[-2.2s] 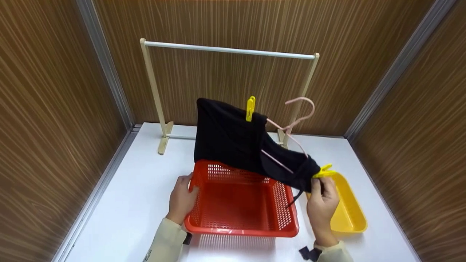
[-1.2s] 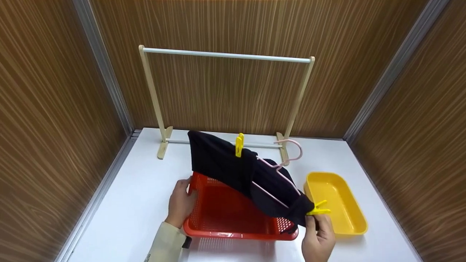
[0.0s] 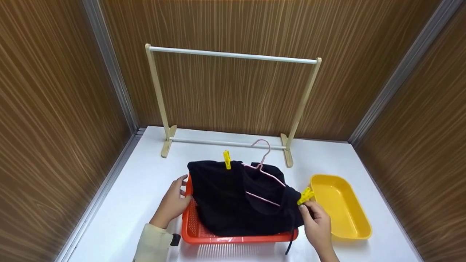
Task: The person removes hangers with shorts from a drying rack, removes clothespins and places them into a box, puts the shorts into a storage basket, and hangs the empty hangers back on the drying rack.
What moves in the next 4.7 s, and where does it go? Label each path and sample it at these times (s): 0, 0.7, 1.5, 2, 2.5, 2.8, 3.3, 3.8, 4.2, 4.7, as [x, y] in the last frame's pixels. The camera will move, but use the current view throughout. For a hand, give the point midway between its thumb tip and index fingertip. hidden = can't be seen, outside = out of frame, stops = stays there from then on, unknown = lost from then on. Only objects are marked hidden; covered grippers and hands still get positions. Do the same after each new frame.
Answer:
pink wire hanger: [260, 170] [251, 163] [246, 178] [245, 174] stops
yellow clothespin: [306, 196] [294, 182] [291, 183] [286, 181] stops
yellow clothespin: [227, 160] [221, 156] [213, 178] [213, 173] stops
left hand: [193, 182] [195, 171] [206, 187] stops
right hand: [304, 203] [296, 189] [293, 186] [289, 179] [282, 180] [283, 181] [283, 181] stops

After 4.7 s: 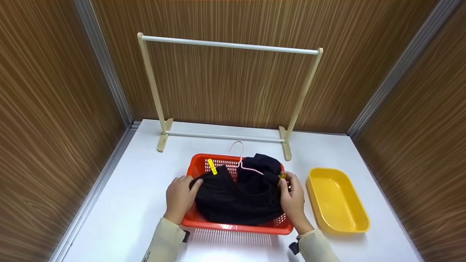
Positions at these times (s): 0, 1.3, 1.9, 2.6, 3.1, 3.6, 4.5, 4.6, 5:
right hand: [286, 174] [291, 175] [299, 173] [293, 174] [297, 173] [291, 173] [286, 176] stops

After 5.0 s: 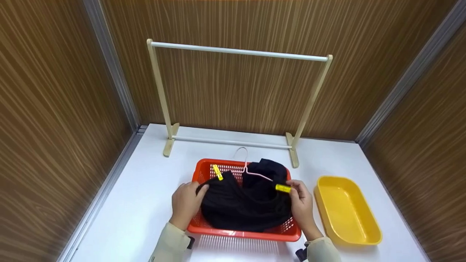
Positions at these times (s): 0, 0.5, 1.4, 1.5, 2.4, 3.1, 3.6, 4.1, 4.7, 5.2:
yellow clothespin: [283, 188] [287, 177] [287, 181] [286, 183] [289, 178] [289, 181] [313, 183] [339, 186] [342, 202] [339, 204]
right hand: [292, 183] [294, 178] [295, 181] [294, 182] [294, 180] [294, 183] [319, 184] [346, 186] [342, 198] [338, 199]

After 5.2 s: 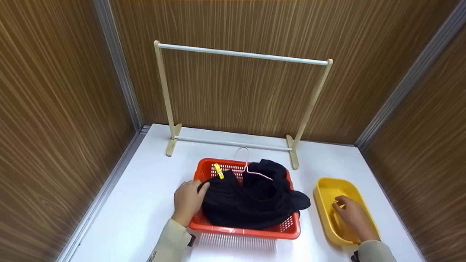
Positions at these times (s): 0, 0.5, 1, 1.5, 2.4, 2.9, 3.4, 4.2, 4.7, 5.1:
right hand: [338, 201] [335, 201] [323, 180] [282, 177] [288, 179] [286, 179] [287, 179] [237, 170] [223, 172] [221, 173]

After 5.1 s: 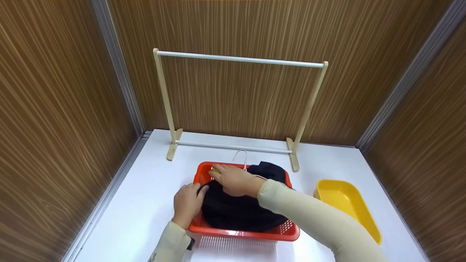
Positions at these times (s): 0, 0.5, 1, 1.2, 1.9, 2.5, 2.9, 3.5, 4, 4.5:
yellow clothespin: [216, 172] hidden hidden hidden [218, 177] [219, 177] [221, 178] [220, 179] [211, 175] [239, 177]
right hand: [220, 176] [223, 174] [228, 179] [229, 180] [231, 184] [231, 183] [232, 181] [230, 180] [223, 176] [252, 180]

